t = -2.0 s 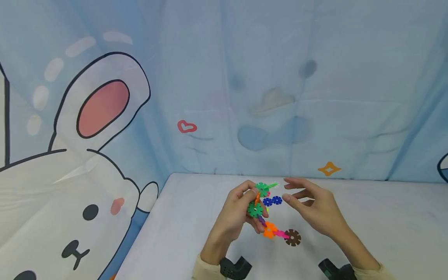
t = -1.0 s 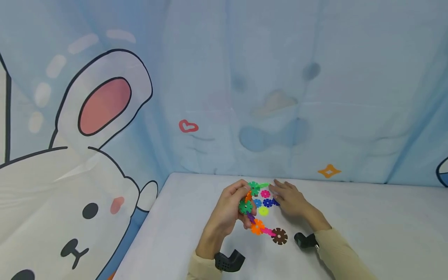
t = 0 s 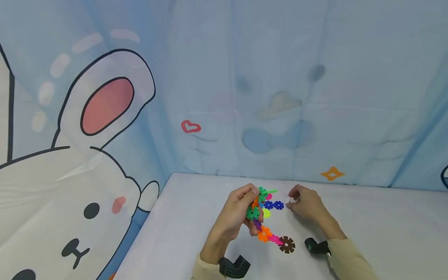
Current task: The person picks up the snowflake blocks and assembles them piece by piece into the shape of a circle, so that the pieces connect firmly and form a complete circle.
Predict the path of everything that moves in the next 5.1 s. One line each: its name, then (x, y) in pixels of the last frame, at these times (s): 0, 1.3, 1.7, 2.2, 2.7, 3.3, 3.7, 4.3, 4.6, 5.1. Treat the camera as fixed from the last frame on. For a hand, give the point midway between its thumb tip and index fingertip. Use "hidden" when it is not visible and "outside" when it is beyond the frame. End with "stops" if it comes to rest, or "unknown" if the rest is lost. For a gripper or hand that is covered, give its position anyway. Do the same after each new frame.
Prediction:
multicolored snowflake block chain: (258, 223) (260, 224) (260, 223) (258, 219) (255, 221) (253, 223) (248, 224) stops
white snowflake block: (290, 201) (285, 188) (282, 190) (268, 180) (260, 180) (255, 179) (252, 181) (249, 179) (248, 179) (253, 180)
yellow snowflake block: (266, 213) (266, 213) (266, 213) (266, 213) (266, 213) (269, 216) (271, 220) (274, 219) (274, 213) (275, 180)
left hand: (271, 195) (272, 194) (273, 195) (267, 192) (260, 192) (259, 192) (255, 193) (256, 185) (256, 184) (260, 183)
right hand: (299, 199) (295, 184) (293, 188) (294, 177) (269, 211) (272, 219) (276, 221) (281, 222) (282, 215) (288, 184)

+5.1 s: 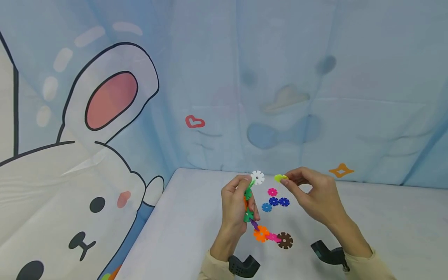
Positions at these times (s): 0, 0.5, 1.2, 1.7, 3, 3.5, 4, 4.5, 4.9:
multicolored snowflake block chain: (253, 224) (257, 228) (261, 229) (261, 233) (258, 230) (249, 228) stops
white snowflake block: (258, 177) (265, 182) (269, 186) (265, 186) (261, 186) (251, 185) (255, 187) stops
yellow snowflake block: (280, 177) (278, 184) (277, 188) (278, 185) (274, 183) (262, 183) stops
light blue snowflake block: (267, 207) (267, 207) (267, 207) (267, 207) (267, 207) (274, 211) (278, 213) (284, 217) (278, 196)
left hand: (265, 180) (273, 183) (278, 185) (274, 187) (269, 187) (257, 187) (265, 187) stops
right hand: (294, 181) (289, 184) (295, 190) (292, 186) (290, 184) (274, 213) (282, 215) (292, 216) (290, 197)

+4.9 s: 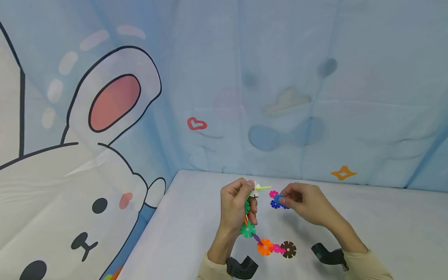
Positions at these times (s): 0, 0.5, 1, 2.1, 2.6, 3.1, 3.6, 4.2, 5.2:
multicolored snowflake block chain: (249, 231) (251, 233) (255, 235) (255, 230) (258, 231) (262, 235) (263, 235) (264, 234) (265, 238)
white snowflake block: (255, 189) (258, 192) hidden (253, 194) (257, 195) (255, 198) (256, 199) (256, 198) (257, 202)
light blue snowflake block: (279, 198) (283, 186) (284, 189) (267, 182) (272, 186) (268, 184) (268, 184) (268, 183) (268, 187)
dark blue snowflake block: (275, 205) (275, 205) (275, 205) (275, 205) (281, 209) (284, 210) (279, 184) (280, 186) (277, 189)
dark blue snowflake block: (286, 206) (286, 206) (286, 206) (286, 206) (288, 207) (291, 211) (294, 216) stops
left hand: (265, 189) (268, 192) (272, 194) (262, 189) (274, 184) (273, 184) (274, 185) (275, 183) (275, 187)
right hand: (291, 199) (296, 185) (297, 188) (292, 189) (288, 209) (292, 210) (291, 186) (293, 188) (288, 187)

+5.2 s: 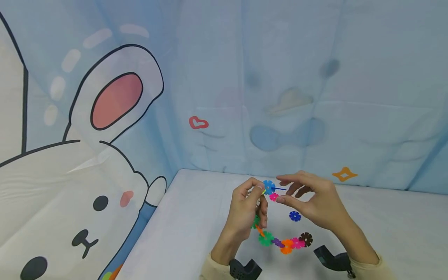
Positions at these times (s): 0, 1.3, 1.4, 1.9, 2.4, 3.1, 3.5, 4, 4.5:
yellow snowflake block: (263, 194) (261, 192) (260, 191) hidden hidden hidden hidden hidden (251, 195)
light blue snowflake block: (269, 187) (267, 186) (266, 185) (260, 182) (262, 183) (267, 187) (268, 187) (269, 188) (256, 187)
dark blue snowflake block: (279, 189) (278, 187) (276, 186) (273, 183) (274, 183) (280, 187) (281, 188) (281, 190) (266, 186)
pink snowflake block: (274, 198) (286, 196) (288, 186) (289, 182) (288, 185) (292, 187) (293, 188) (290, 189) (278, 184)
left hand: (277, 188) (274, 186) (273, 185) (270, 184) (271, 184) (274, 188) (276, 189) (278, 190) (266, 190)
right hand: (289, 188) (292, 200) (294, 191) (301, 180) (300, 182) (303, 183) (304, 186) (302, 187) (301, 178)

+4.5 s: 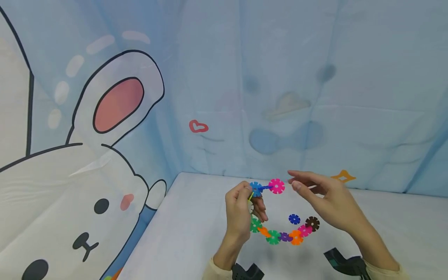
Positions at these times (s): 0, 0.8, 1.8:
multicolored snowflake block chain: (273, 236) (276, 241) (286, 226)
dark blue snowflake block: (265, 187) (257, 188) (257, 182)
dark blue snowflake block: (294, 219) (294, 220) (301, 183)
pink snowflake block: (277, 186) (264, 183) (262, 176)
left hand: (265, 192) (268, 187) (267, 179)
right hand: (300, 180) (300, 221) (310, 188)

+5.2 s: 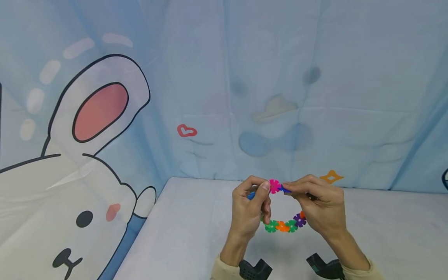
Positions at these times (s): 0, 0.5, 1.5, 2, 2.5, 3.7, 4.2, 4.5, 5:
multicolored snowflake block chain: (289, 226) (289, 223) (286, 214) (293, 219) (295, 221) (291, 216) stops
white snowflake block: hidden hidden (250, 206) (258, 207) (259, 209) hidden hidden hidden hidden
dark blue snowflake block: hidden hidden (248, 182) (259, 185) hidden hidden hidden hidden hidden
dark blue snowflake block: (284, 189) (284, 188) (263, 173) (277, 176) (281, 181) (283, 183) stops
pink snowflake block: (274, 186) (275, 185) (252, 173) (265, 176) (269, 178) (271, 181) stops
left hand: (281, 186) (281, 185) (260, 175) (271, 176) (275, 179) (277, 183) stops
right hand: (299, 187) (299, 186) (311, 173) (305, 182) (305, 184) (304, 182) (306, 184) stops

